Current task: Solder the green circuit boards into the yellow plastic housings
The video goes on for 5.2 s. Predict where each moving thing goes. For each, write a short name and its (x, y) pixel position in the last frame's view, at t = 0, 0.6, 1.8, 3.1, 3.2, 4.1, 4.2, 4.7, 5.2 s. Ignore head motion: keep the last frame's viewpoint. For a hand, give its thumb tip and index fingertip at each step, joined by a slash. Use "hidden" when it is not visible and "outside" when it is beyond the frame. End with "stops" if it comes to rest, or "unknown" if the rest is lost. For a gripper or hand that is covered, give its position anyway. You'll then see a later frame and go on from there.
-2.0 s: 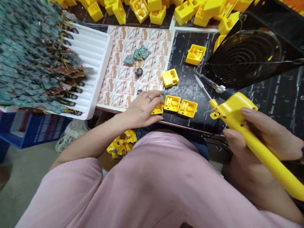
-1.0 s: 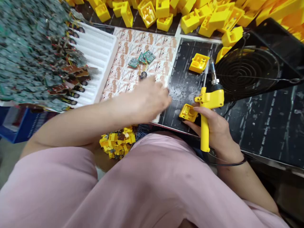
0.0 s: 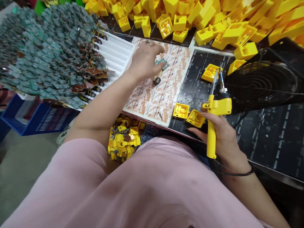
yellow soldering gun: (217, 108) (216, 105) (262, 135) (223, 131) (222, 131) (218, 132) (217, 132) (223, 129) (225, 129)
green circuit board with wires: (162, 64) (163, 65) (169, 74) stops
left hand: (166, 67)/(164, 56) (165, 66)/(165, 67) (172, 109)/(172, 110) (171, 111)/(168, 111) (171, 111)/(168, 111) (171, 111)/(168, 110) (172, 111)/(168, 111) (166, 108)/(166, 99) (174, 104)/(174, 105)
right hand: (190, 128)/(201, 113) (188, 127)/(199, 111) (218, 138)/(230, 118) (224, 140)/(230, 146) unknown

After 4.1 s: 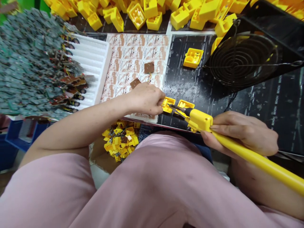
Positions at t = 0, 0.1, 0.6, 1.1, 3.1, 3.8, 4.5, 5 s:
yellow soldering gun: (200, 121) (200, 122) (208, 117) (210, 117) (213, 107) (194, 95) (222, 108) (220, 116)
yellow plastic housing: (185, 107) (185, 107) (185, 107) (185, 107) (185, 107) (173, 107) stops
yellow plastic housing: (168, 104) (168, 104) (168, 104) (168, 104) (168, 104) (161, 101) (163, 101) (159, 98)
green circuit board with wires: (149, 68) (149, 68) (149, 68) (149, 68) (148, 68) (151, 99) (151, 104) (150, 107)
left hand: (158, 106)/(154, 106) (158, 106)/(154, 107) (149, 105)/(149, 95) (158, 99)/(160, 100) (155, 83)/(154, 81) (146, 99)/(151, 97) (166, 107)/(165, 102) (161, 96)/(162, 97)

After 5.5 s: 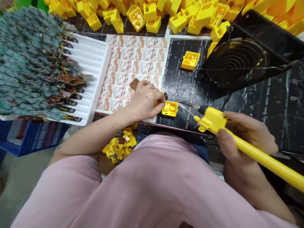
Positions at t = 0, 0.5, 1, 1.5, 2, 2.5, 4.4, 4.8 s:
yellow soldering gun: (214, 122) (197, 125) (206, 125) (194, 123) (207, 122) (203, 121) (229, 109) (221, 95)
yellow plastic housing: (190, 61) (190, 61) (190, 61) (190, 61) (190, 61) (190, 61) (190, 61) (180, 57)
left hand: (162, 102)/(160, 104) (164, 102)/(163, 103) (164, 102)/(162, 104) (163, 102)/(162, 102) (164, 102)/(162, 103) (163, 101)/(162, 103) (170, 101)/(165, 99) (179, 64)/(185, 51)
right hand: (216, 127)/(230, 111) (196, 130)/(203, 135) (201, 132)/(212, 137) (190, 134)/(202, 136) (204, 129)/(213, 128) (202, 130)/(213, 122) (221, 122)/(238, 105) unknown

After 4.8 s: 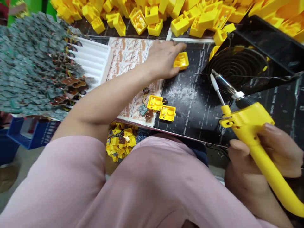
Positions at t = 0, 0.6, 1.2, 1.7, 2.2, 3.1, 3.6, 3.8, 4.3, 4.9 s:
yellow soldering gun: (220, 104) (207, 80) (178, 69) (196, 87) (234, 125) (197, 121) (210, 119) (204, 120) (208, 118) (214, 115)
yellow plastic housing: (181, 61) (177, 85) (170, 88) (171, 104) stops
green circuit board with wires: (135, 87) (135, 86) (128, 94) hidden hidden hidden hidden hidden hidden hidden
left hand: (180, 68)/(187, 54) (135, 91)/(140, 87) (133, 92)/(136, 92) (156, 98)/(161, 99) (164, 101)/(163, 102) (163, 101)/(161, 103) (164, 101)/(162, 102) (164, 102)/(162, 102) (165, 101)/(163, 103) (163, 104)/(170, 88)

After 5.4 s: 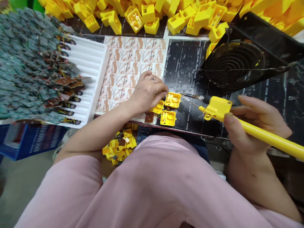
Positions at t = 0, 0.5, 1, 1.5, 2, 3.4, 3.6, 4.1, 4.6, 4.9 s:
yellow soldering gun: (219, 109) (210, 113) (197, 112) (211, 111) (218, 108) hidden hidden hidden (228, 101) (183, 92)
yellow plastic housing: hidden hidden hidden hidden hidden hidden hidden (182, 60) (170, 109) (169, 111)
yellow plastic housing: hidden hidden hidden hidden hidden hidden hidden hidden (162, 96) (160, 102)
left hand: (166, 92)/(166, 94) (166, 92)/(165, 95) (168, 90)/(163, 96) (167, 90)/(162, 94) (165, 90)/(161, 95) (156, 51)/(160, 52) (218, 11)/(220, 14) (182, 53)/(178, 50) (150, 99)/(157, 93) (155, 105)/(163, 92)
right hand: (217, 117)/(243, 97) (206, 122)/(224, 109) (192, 125)/(205, 126) (209, 121)/(219, 121) (213, 118)/(227, 116) unknown

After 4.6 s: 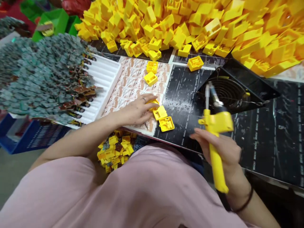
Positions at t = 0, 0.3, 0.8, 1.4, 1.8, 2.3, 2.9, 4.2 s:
yellow soldering gun: (217, 124) (180, 110) (197, 113) (196, 116) (181, 106) (176, 111) (178, 109) (159, 107)
yellow plastic housing: (167, 124) (166, 126) (178, 131) (179, 131) (169, 126) (168, 128) (169, 126) (176, 125)
yellow plastic housing: (160, 113) (158, 118) (153, 123) (153, 123) (150, 122) (149, 125) (149, 124) hidden
yellow plastic housing: (154, 104) (152, 104) (148, 105) (143, 106) (147, 107) (151, 112) (151, 112) (152, 121)
bunch of green circuit boards: hidden hidden hidden hidden hidden hidden (92, 85) (134, 92)
left hand: (151, 112)/(157, 107) (155, 118)/(163, 108) (168, 107)/(163, 101) (149, 108)/(151, 93) (149, 112)/(151, 103) (101, 85)/(94, 70) (98, 89)/(98, 81) (126, 91)/(132, 82)
right hand: (191, 136)/(188, 132) (161, 134)/(167, 120) (170, 135)/(180, 120) (179, 136)/(177, 125) (163, 127)/(167, 113) (165, 128)/(165, 119) (167, 128)/(165, 117) (150, 127)/(149, 117)

